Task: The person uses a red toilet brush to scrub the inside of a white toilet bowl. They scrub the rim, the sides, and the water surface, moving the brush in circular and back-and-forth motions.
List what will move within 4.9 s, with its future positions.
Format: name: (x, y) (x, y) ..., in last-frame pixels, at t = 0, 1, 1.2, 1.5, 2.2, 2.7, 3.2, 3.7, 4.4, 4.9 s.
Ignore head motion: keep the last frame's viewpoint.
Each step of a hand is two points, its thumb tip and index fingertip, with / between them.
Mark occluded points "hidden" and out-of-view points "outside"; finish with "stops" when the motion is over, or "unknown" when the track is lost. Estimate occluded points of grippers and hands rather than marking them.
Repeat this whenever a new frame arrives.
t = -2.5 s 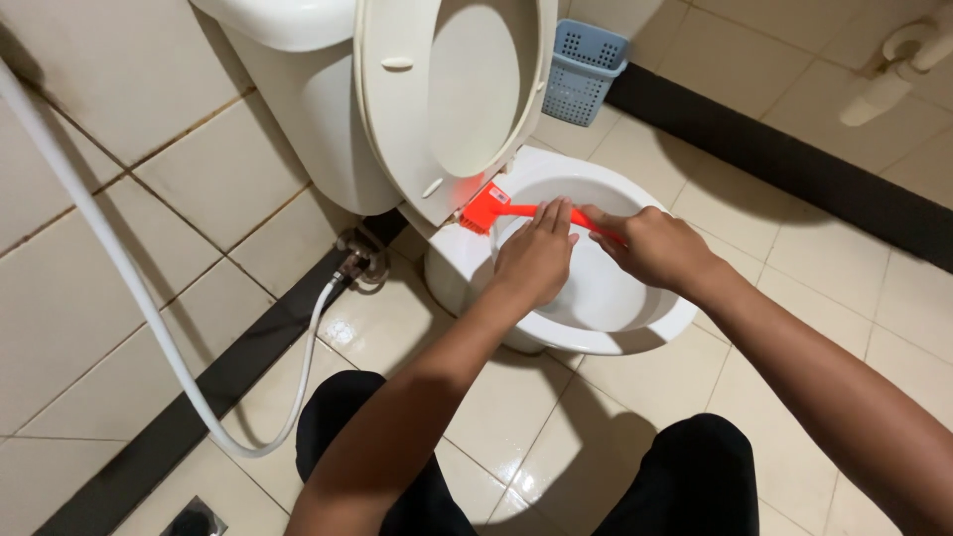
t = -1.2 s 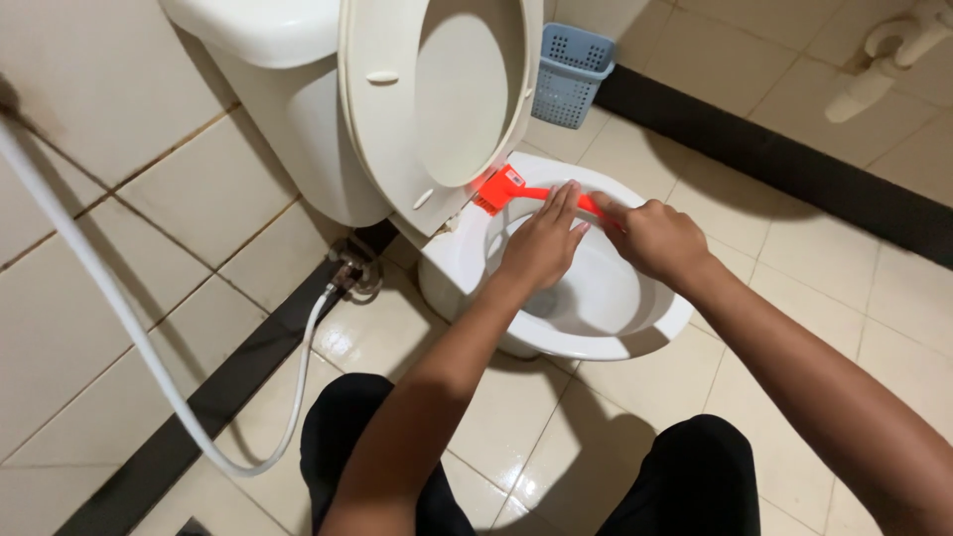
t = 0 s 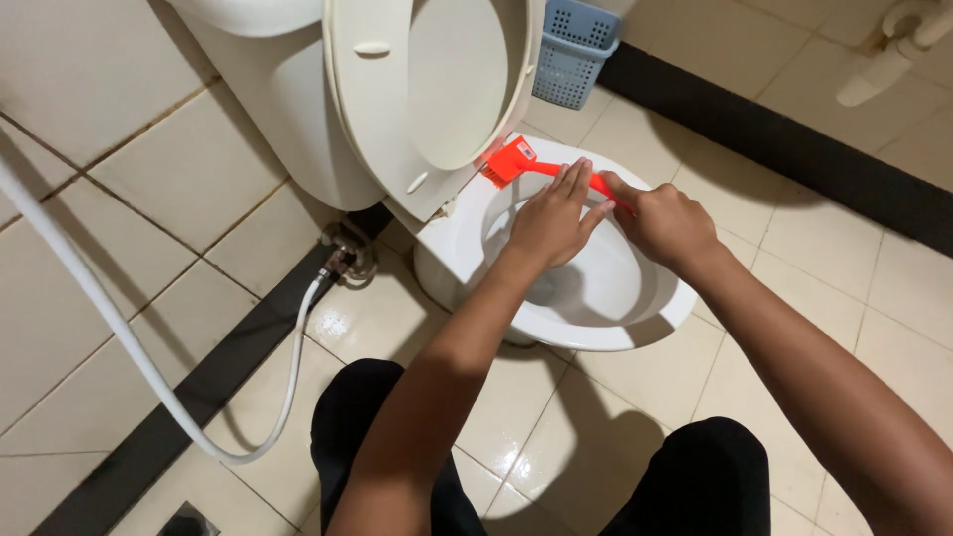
red toilet brush: (554, 171) (532, 190) (528, 204) (533, 202) (517, 215) (581, 169) (596, 182) (559, 199) (602, 179) (620, 187)
left hand: (610, 206)/(584, 158) (599, 230)/(564, 178) (613, 232)/(567, 187) (600, 236)/(567, 189) (594, 243)/(552, 206) (638, 210)/(609, 159) (651, 220)/(625, 180) (615, 235)/(588, 197) (665, 219)/(635, 179) (667, 231)/(651, 186)
right hand: (609, 212)/(603, 178) (600, 229)/(589, 193) (599, 240)/(585, 209) (604, 240)/(589, 206) (594, 254)/(577, 225) (632, 214)/(629, 177) (650, 232)/(643, 199) (613, 248)/(606, 214) (660, 232)/(656, 198) (669, 238)/(668, 202)

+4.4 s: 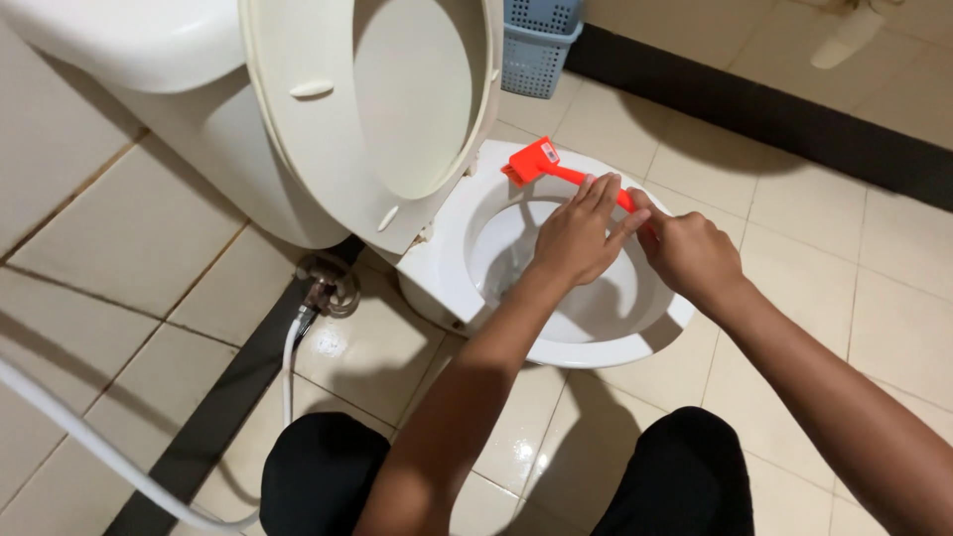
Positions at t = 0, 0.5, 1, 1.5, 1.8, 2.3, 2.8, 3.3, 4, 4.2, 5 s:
red toilet brush: (576, 179) (596, 186) (615, 171) (597, 169) (676, 195) (766, 240) (704, 201) (733, 247) (733, 256) (735, 267) (753, 251)
left hand: (645, 217)/(611, 175) (648, 231)/(628, 182) (677, 225)/(653, 174) (653, 221)/(634, 171) (737, 258)/(720, 200) (822, 322)/(812, 255) (751, 262)/(737, 208) (770, 315)/(766, 259) (763, 331)/(762, 273) (766, 344)/(766, 284) (776, 328)/(779, 270)
right hand: (641, 229)/(634, 194) (650, 236)/(646, 197) (670, 230)/(671, 191) (651, 224)/(650, 189) (732, 264)/(737, 227) (821, 331)/(826, 285) (738, 269)/(748, 230) (766, 324)/(777, 283) (759, 334)/(773, 294) (762, 348)/(775, 306) (770, 334)/(788, 293)

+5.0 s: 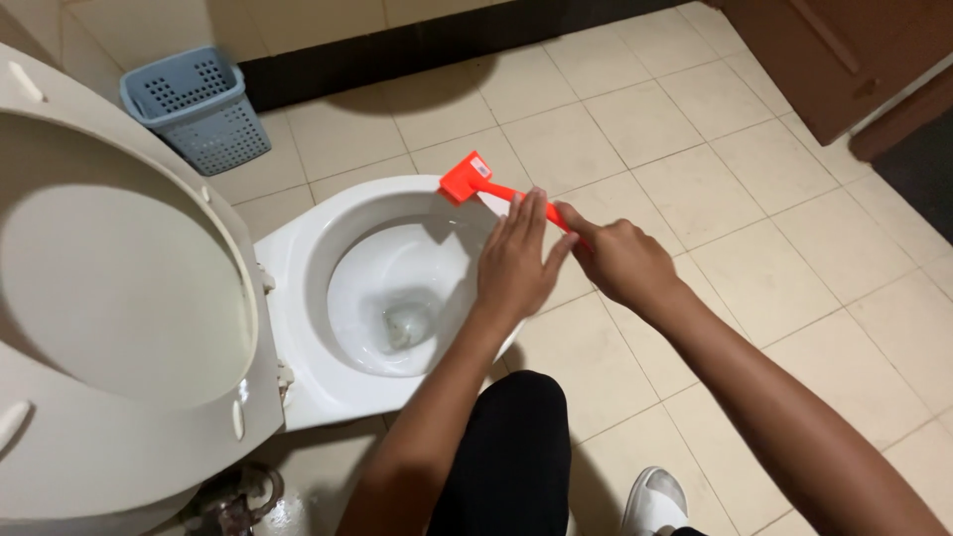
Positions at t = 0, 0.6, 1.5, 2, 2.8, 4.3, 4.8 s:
red toilet brush: (512, 195) (567, 250) (531, 229) (527, 231) (530, 245) (473, 213) (427, 207)
left hand: (573, 239)/(539, 193) (635, 307)/(598, 248) (587, 276)/(557, 227) (591, 284)/(560, 231) (588, 299)/(559, 244) (526, 251)/(502, 210) (480, 232)/(457, 198)
right hand: (573, 245)/(558, 206) (640, 309)/(623, 263) (596, 282)/(580, 242) (598, 288)/(580, 245) (596, 302)/(581, 261) (536, 256)/(522, 222) (496, 239)/(477, 209)

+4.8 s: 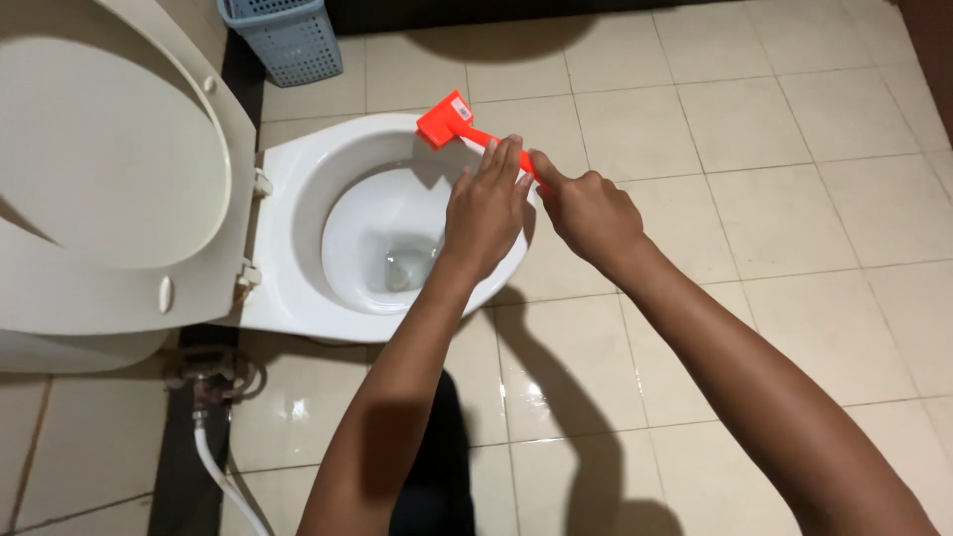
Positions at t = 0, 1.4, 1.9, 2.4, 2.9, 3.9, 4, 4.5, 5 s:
red toilet brush: (485, 140) (557, 242) (528, 209) (543, 236) (507, 295) (385, 331) (387, 329) (348, 320) (358, 321)
left hand: (530, 179)/(518, 140) (613, 283)/(589, 238) (567, 237)/(542, 200) (594, 256)/(566, 222) (573, 304)/(544, 272) (427, 338)/(408, 315) (421, 335)/(406, 322) (384, 323)/(370, 299) (406, 328)/(380, 297)
right hand: (543, 190)/(534, 155) (627, 287)/(610, 253) (583, 243)/(568, 213) (607, 263)/(584, 232) (591, 307)/(565, 268) (453, 340)/(431, 306) (457, 326)/(450, 304) (422, 325)/(447, 351) (433, 314)/(468, 335)

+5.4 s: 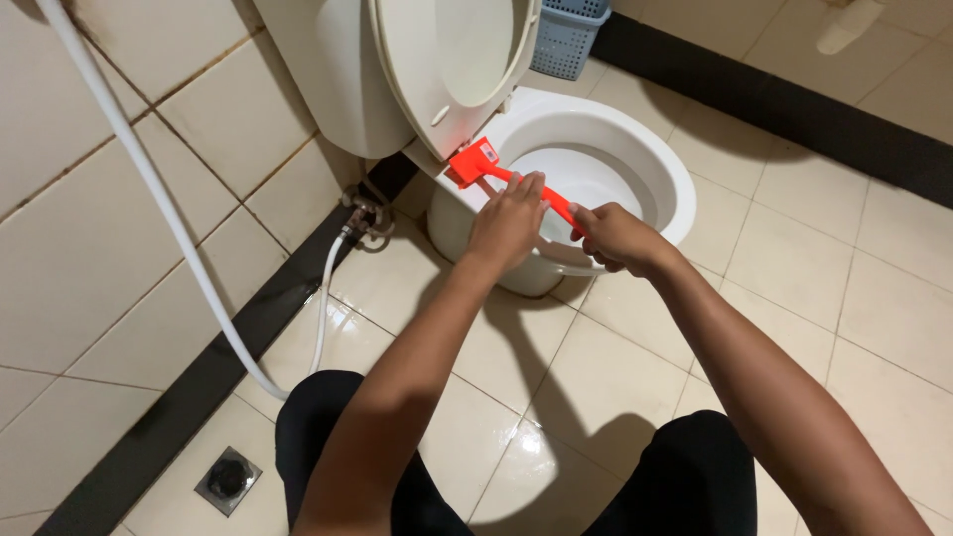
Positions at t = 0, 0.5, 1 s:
red toilet brush: (520, 182) (531, 196) (530, 199)
left hand: (548, 205)/(538, 177) (565, 222)/(554, 197) (570, 231)/(561, 200)
right hand: (571, 203)/(578, 245) (590, 222)/(599, 263) (593, 229)/(606, 272)

